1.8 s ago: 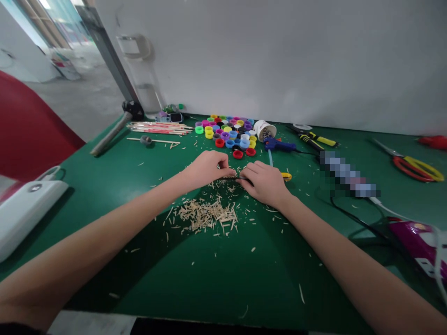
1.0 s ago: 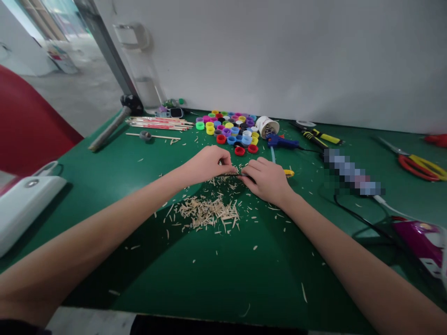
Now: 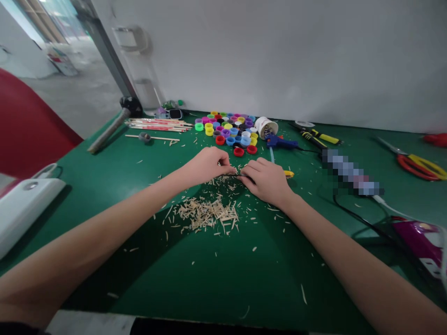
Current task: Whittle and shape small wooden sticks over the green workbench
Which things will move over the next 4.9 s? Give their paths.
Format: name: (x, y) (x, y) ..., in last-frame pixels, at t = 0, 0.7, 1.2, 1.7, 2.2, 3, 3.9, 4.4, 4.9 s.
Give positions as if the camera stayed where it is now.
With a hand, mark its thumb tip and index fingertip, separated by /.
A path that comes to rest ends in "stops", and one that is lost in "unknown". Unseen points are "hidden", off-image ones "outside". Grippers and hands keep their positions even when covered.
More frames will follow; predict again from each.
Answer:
small wooden stick: (237, 173) (236, 171) (236, 171) (235, 173) (235, 172) (233, 168) (240, 166) (236, 173) (244, 164)
left hand: (236, 170)/(225, 174) (234, 167)/(222, 170) (236, 167)/(223, 171) (234, 169)/(223, 173) (237, 168)/(225, 173) (234, 167)/(228, 172) (241, 160)/(240, 165) (237, 169)/(234, 175) (248, 157)/(243, 164)

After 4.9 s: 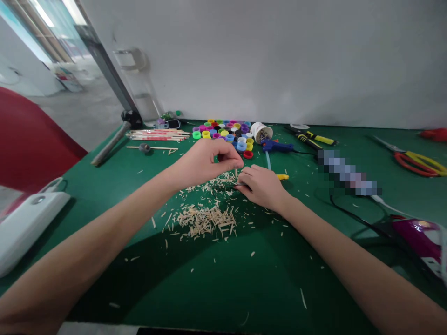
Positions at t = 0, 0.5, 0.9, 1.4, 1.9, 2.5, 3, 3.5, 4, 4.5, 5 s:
small wooden stick: (237, 172) (231, 174) (230, 178) stops
left hand: (240, 165)/(236, 172) (230, 170)/(234, 170) (228, 176)/(225, 174) (229, 176)/(225, 175) (230, 178)/(229, 178) (231, 179)/(227, 178) stops

